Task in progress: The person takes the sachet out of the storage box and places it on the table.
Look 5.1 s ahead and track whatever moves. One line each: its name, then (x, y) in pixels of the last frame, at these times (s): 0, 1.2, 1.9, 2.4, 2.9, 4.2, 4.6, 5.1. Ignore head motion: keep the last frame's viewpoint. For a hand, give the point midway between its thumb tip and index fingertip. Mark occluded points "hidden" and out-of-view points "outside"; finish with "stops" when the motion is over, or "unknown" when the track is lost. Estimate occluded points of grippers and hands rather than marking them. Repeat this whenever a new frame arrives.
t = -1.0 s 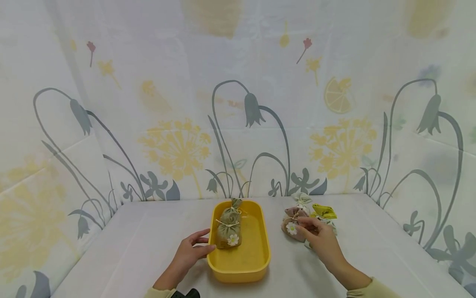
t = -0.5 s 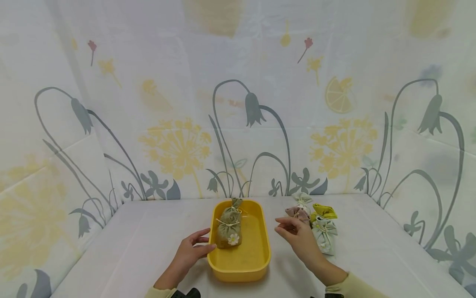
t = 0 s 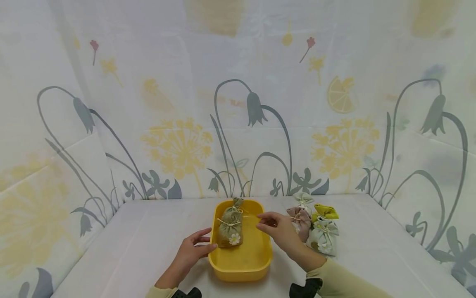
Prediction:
green drawstring sachet with white flower: (231, 229) (230, 229) (232, 233) (235, 237) (241, 243) (296, 242) stops
right hand: (258, 220) (235, 212) (233, 219) (235, 220) (242, 222) (297, 220) (301, 221) (300, 223)

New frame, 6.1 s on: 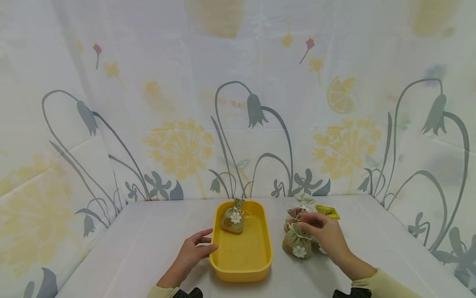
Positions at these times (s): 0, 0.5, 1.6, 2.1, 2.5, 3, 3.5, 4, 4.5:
olive drawstring sachet with white flower: (234, 219) (234, 219) (234, 219) (234, 219) (232, 219) (232, 218) (231, 221) (230, 225) (230, 229)
right hand: (300, 218) (282, 218) (250, 210) (244, 202) (245, 200) (242, 201) (238, 203) (235, 209) (234, 213)

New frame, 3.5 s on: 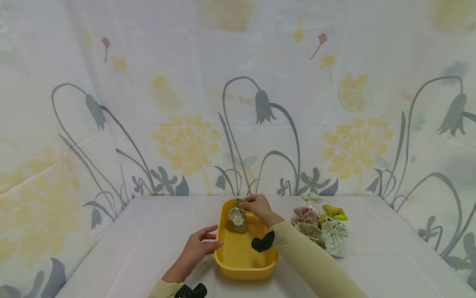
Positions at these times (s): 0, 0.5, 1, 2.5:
right hand: (244, 201) (240, 207) (239, 211) unknown

